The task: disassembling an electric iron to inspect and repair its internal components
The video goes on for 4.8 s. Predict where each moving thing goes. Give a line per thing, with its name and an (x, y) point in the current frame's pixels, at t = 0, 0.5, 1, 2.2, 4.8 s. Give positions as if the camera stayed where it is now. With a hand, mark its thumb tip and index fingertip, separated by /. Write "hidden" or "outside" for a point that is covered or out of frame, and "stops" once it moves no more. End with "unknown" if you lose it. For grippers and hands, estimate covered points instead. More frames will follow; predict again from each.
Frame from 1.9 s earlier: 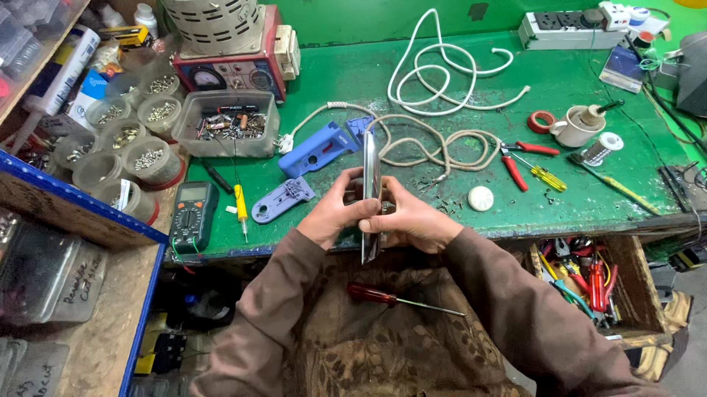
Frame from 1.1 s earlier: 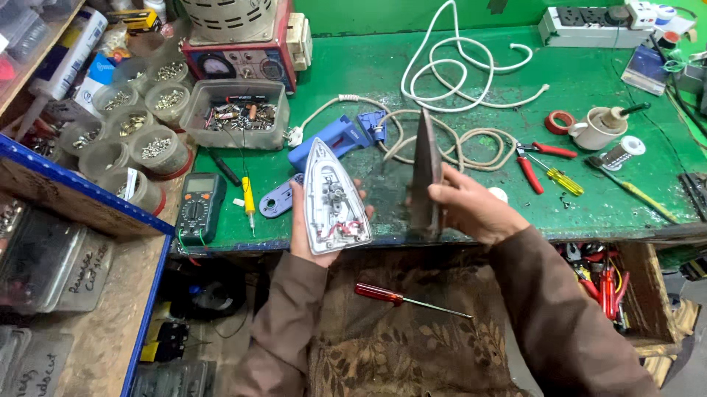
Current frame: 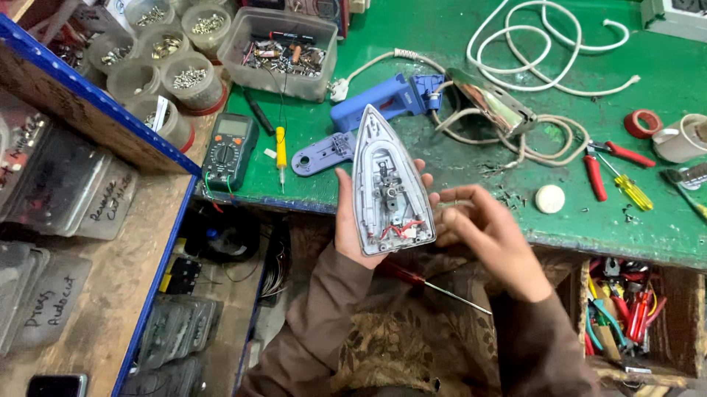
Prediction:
iron soleplate with heating element and red wires: (390, 187) (395, 190) (396, 187) (406, 201) (427, 189)
left hand: (337, 167)/(404, 154) (345, 169)/(411, 159) (349, 165)/(414, 154) (358, 172)/(397, 162) (382, 166)/(391, 153)
right hand: (446, 215)/(440, 192) (442, 232)/(428, 217) (444, 236)/(432, 216) (450, 245)/(439, 231) unknown

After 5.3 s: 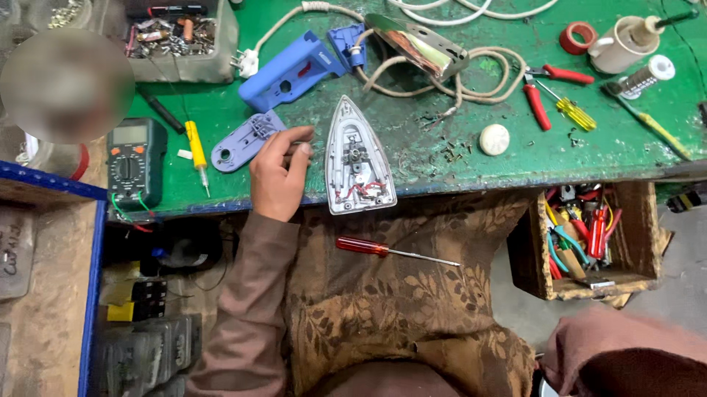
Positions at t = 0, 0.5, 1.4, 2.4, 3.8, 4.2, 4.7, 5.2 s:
left hand: (301, 145)/(309, 130) (356, 186)/(361, 170) (366, 183)/(368, 178) (368, 218)/(357, 151) (309, 162)/(319, 145) (327, 167)/(327, 143) (355, 160)/(363, 140) (363, 155)/(363, 145)

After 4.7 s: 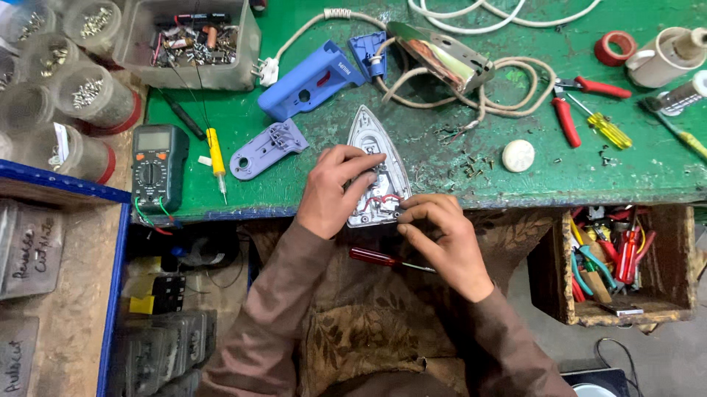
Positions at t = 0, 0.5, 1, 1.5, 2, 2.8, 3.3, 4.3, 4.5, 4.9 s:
iron soleplate with heating element and red wires: (377, 171) (379, 172) (380, 173) (382, 175) (371, 176) (359, 157) (346, 162) (281, 189) (275, 198) (271, 212)
left hand: (372, 174)/(380, 155) (380, 169)/(380, 160) (385, 166)/(367, 162) (386, 159)/(360, 167) (340, 172)/(321, 190) (318, 183)/(341, 130) (343, 197)/(331, 122) (295, 237)/(248, 125) (283, 247)/(240, 129) (283, 271)/(236, 134)
right hand: (401, 227)/(402, 220) (401, 229)/(403, 221) (401, 227)/(402, 221) (400, 227)/(402, 222) (409, 201)/(405, 191) (387, 153)/(387, 138) (375, 159)/(378, 131) (291, 169)/(291, 156) (269, 178)/(299, 155) (249, 147)/(334, 137)

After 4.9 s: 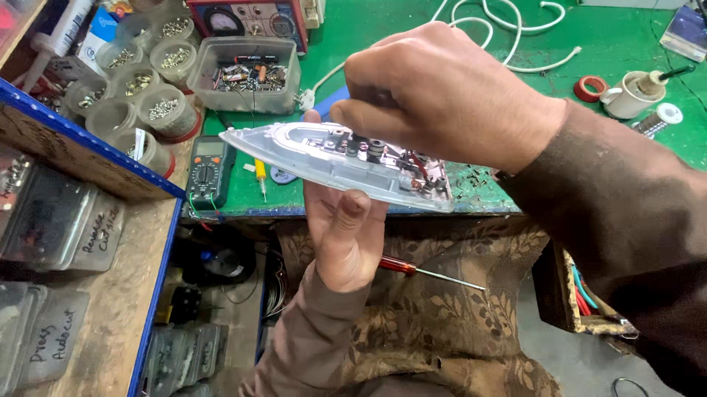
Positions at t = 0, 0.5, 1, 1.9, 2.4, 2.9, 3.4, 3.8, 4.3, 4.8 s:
iron soleplate with heating element and red wires: (342, 164) (337, 168) (346, 189) (349, 187) (328, 191) (317, 212) (319, 205) (341, 206) (325, 193) (336, 190)
left hand: (357, 195)/(312, 118) (350, 202)/(305, 120) (291, 213)/(322, 146) (304, 210)/(326, 135) (378, 230)/(285, 141) (380, 250)/(267, 151) (376, 240)/(271, 150) (398, 222)/(283, 165) (378, 228)/(280, 139) (337, 214)/(312, 146)
right hand: (335, 114)/(395, 107) (322, 121)/(394, 108) (316, 144)/(391, 135) (343, 158)/(370, 145) (363, 165)/(359, 170) (358, 192)/(359, 196) (362, 203)/(361, 173) (375, 184)/(381, 173) (367, 178)/(374, 166) (360, 169)/(370, 168)

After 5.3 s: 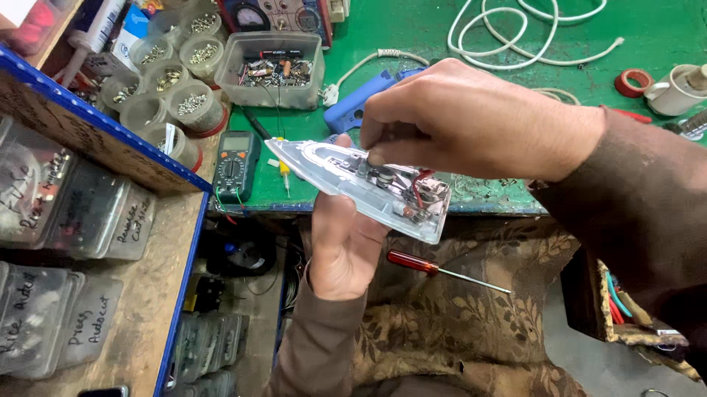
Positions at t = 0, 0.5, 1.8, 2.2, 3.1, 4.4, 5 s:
iron soleplate with heating element and red wires: (362, 185) (360, 187) (357, 204) (356, 207) (352, 208) (348, 228) (356, 236)
left hand: (348, 200)/(342, 140) (349, 210)/(335, 141) (316, 219)/(326, 158) (314, 221)/(334, 151) (340, 230)/(323, 154) (287, 245)/(327, 160) (271, 236)/(346, 163)
right hand: (377, 162)/(385, 157) (364, 168)/(392, 153) (336, 160)/(389, 162) (349, 171)/(381, 163) (367, 177)/(371, 187) (331, 198)/(341, 184) (340, 205)/(343, 212)

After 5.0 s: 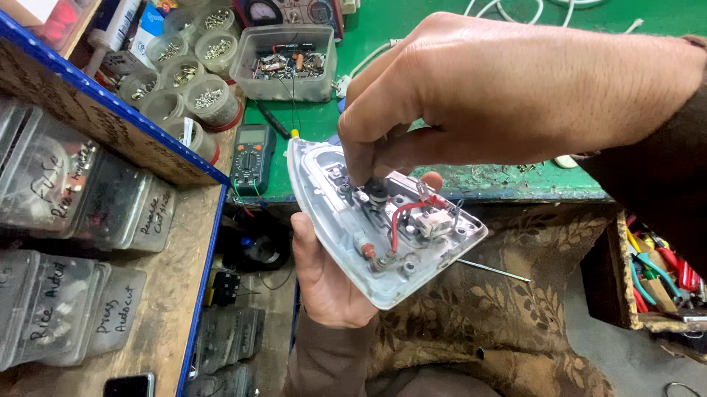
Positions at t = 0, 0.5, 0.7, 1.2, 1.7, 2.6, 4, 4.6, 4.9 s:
iron soleplate with heating element and red wires: (378, 218) (374, 214) (372, 212) (372, 214) (369, 210) (364, 212) (376, 216) (327, 231) (334, 229)
left hand: (295, 218)/(365, 147) (308, 227)/(356, 146) (310, 228)/(351, 144) (311, 226)/(347, 147) (328, 227)/(342, 153) (342, 238)/(327, 145) (310, 225)/(357, 152) (367, 293)/(286, 145) (372, 291)/(296, 143)
right hand: (367, 182)/(369, 189) (370, 184)/(352, 180) (365, 182)/(354, 172) (365, 184)/(355, 186) (372, 184)/(375, 187) (370, 188)/(355, 178) (371, 184)/(362, 174) (378, 222)/(358, 206) (390, 211)/(376, 206)

